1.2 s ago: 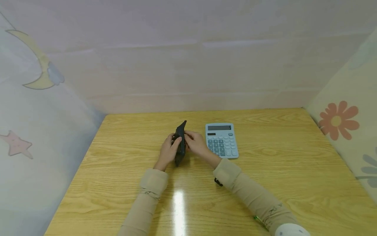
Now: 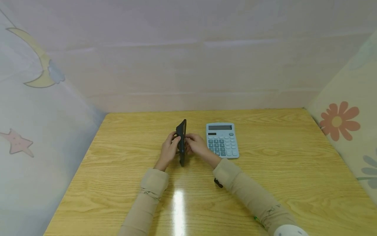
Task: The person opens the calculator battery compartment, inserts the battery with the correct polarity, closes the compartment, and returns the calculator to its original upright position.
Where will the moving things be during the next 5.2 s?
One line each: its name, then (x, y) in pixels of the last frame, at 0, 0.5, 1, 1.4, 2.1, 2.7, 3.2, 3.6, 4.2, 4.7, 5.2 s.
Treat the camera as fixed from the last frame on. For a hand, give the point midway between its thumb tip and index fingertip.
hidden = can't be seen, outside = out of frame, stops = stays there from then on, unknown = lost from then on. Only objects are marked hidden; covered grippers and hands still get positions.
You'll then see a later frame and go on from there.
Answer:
black calculator: (182, 143) (182, 143) (181, 143) (181, 143) (178, 143) (177, 142) stops
left hand: (182, 133) (181, 133) (181, 133) (180, 134) (176, 134) (173, 134) (171, 135) (170, 135) (167, 136) stops
right hand: (187, 137) (187, 142) (187, 145) (186, 145) (185, 145) (185, 146) (185, 146) (184, 146) (184, 146) (185, 145) (187, 147)

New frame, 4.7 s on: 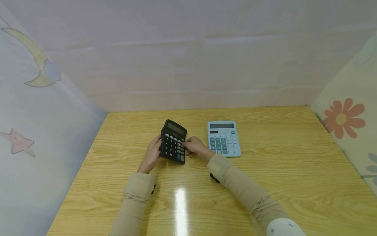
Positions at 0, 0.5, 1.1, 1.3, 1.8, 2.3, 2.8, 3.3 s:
left hand: (167, 136) (168, 138) (169, 138) (169, 139) (170, 138) (168, 139) (169, 141) (171, 143)
right hand: (187, 144) (189, 145) (193, 143) (195, 143) stops

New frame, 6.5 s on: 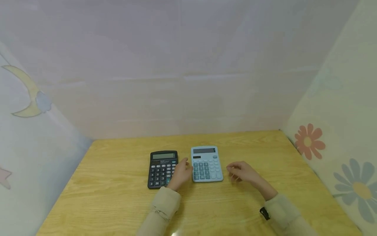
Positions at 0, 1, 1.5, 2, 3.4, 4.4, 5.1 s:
left hand: (194, 163) (195, 162) (196, 163) (196, 163) (196, 163) (200, 160) (211, 157)
right hand: (231, 169) (230, 166) (228, 161) (226, 160) (223, 159) (224, 156) (223, 154)

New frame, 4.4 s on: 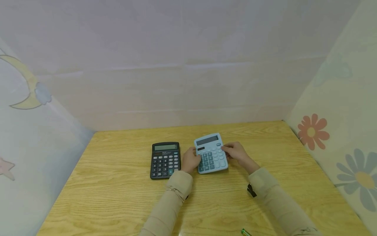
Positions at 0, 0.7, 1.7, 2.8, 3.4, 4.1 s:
left hand: (202, 152) (213, 149) (215, 148) stops
right hand: (226, 148) (225, 146) (223, 141) (222, 139) (221, 140) (218, 142)

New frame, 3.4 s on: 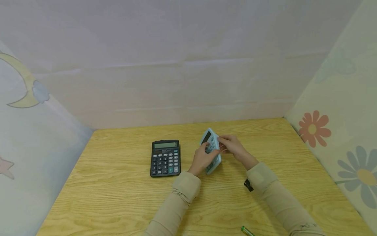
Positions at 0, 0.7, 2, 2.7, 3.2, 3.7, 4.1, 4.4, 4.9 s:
left hand: (218, 146) (216, 145) (217, 145) (214, 145) (211, 146) (210, 147) (210, 148) (208, 150) (204, 154)
right hand: (222, 138) (218, 140) (219, 139) (219, 144) (216, 145) (219, 145) (219, 147) stops

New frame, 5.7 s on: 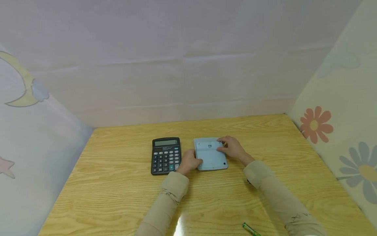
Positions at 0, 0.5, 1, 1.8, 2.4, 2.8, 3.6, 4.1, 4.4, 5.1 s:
light blue battery cover: (210, 144) (209, 144) (209, 144) (208, 143) (208, 143) (208, 141) (207, 140) (208, 140) (213, 140) (221, 140)
right hand: (221, 146) (220, 146) (217, 145) (213, 145) (212, 145) (212, 143) (213, 141) (213, 140) (217, 139) (229, 137)

